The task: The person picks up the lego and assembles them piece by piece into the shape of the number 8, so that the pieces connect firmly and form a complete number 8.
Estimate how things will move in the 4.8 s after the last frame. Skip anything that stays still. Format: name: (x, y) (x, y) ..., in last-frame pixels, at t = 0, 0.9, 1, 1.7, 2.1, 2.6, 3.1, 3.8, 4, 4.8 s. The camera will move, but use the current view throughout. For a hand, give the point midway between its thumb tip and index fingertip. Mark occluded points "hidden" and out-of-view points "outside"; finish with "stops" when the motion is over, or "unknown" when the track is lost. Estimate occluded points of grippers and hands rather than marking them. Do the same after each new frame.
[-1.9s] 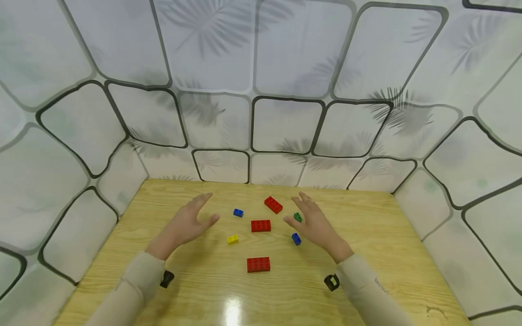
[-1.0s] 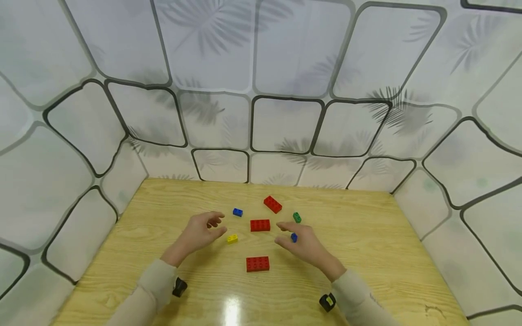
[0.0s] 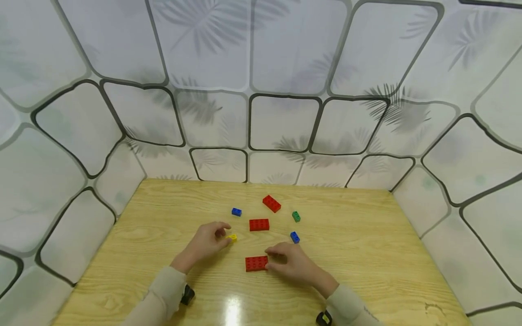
small yellow lego brick: (232, 238) (231, 237) (229, 237) (229, 238) (229, 239) (233, 240) (238, 246) (244, 251) (246, 253) (248, 254)
left hand: (231, 234) (233, 236) (233, 236) (231, 240) (231, 241) (235, 243) (241, 248) (248, 254) (249, 256) (251, 257)

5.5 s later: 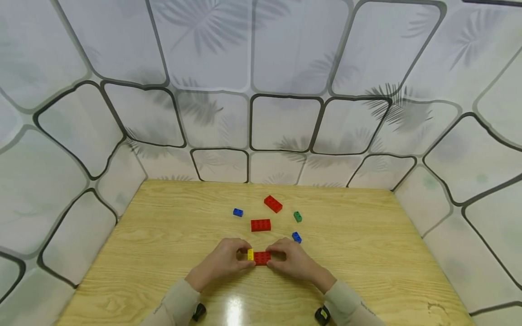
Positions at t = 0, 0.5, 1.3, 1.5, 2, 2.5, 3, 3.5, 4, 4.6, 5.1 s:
right hand: (265, 257) (266, 257) (266, 256) (266, 257) (276, 244) (293, 234) stops

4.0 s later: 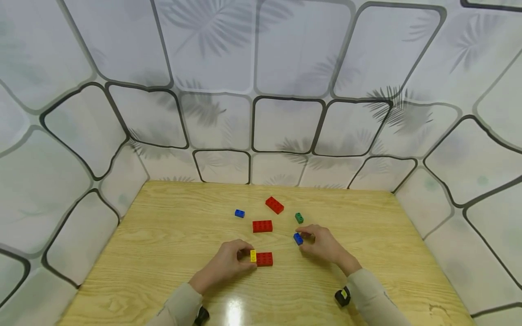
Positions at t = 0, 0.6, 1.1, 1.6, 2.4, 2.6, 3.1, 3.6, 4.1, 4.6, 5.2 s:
small blue lego brick: (298, 238) (298, 238) (298, 238) (298, 239) (290, 244) (287, 245) (279, 249) (273, 253) stops
right hand: (298, 238) (297, 238) (297, 238) (296, 240) (288, 246) (285, 247) (276, 251) (270, 255) stops

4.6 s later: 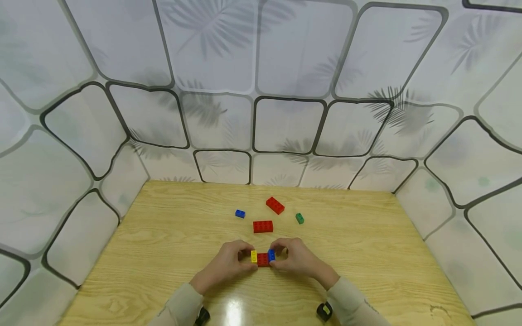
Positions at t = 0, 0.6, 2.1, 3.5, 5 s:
right hand: (269, 258) (269, 258) (268, 259) (270, 233) (268, 226)

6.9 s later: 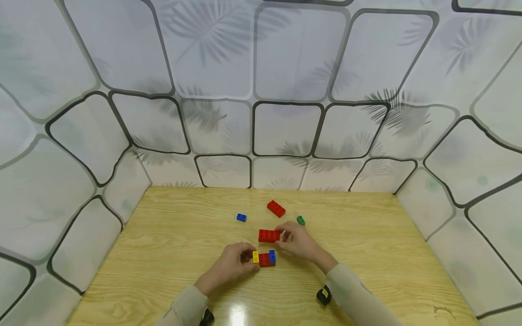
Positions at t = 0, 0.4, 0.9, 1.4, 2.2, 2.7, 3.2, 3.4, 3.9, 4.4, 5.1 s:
red 2x4 lego brick: (269, 236) (270, 239) (269, 245) (267, 248) (265, 251) stops
right hand: (274, 238) (276, 240) (274, 246) (272, 249) (270, 252) stops

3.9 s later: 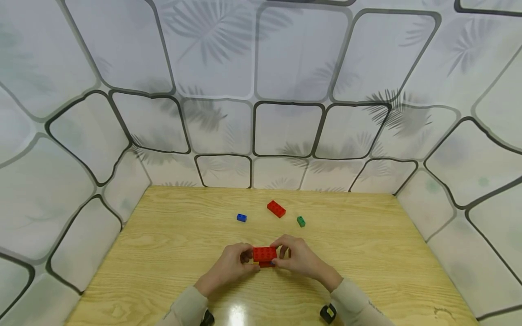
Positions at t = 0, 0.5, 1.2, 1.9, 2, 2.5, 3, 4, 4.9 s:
right hand: (271, 255) (271, 255) (271, 255) (271, 255) (271, 255) (271, 255) (273, 254) (293, 231) (299, 224)

